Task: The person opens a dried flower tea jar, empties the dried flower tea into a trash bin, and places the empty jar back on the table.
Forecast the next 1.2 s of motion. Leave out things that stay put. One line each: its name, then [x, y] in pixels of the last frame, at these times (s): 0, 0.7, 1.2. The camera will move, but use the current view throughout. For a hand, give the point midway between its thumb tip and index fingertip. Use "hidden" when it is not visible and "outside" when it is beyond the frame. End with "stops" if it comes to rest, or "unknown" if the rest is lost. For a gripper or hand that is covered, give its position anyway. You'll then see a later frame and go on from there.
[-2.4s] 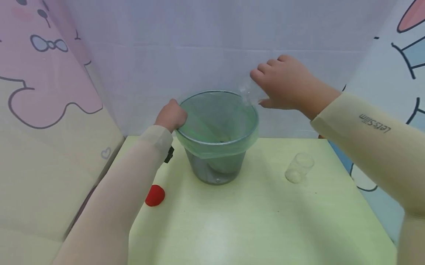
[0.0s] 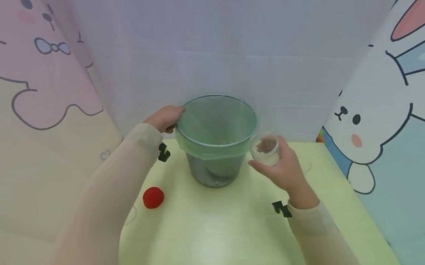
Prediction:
clear plastic tea jar: [265, 150] [253, 166] [253, 171]
left hand: [183, 114] [165, 132] [151, 161]
right hand: [256, 153] [245, 169] [244, 173]

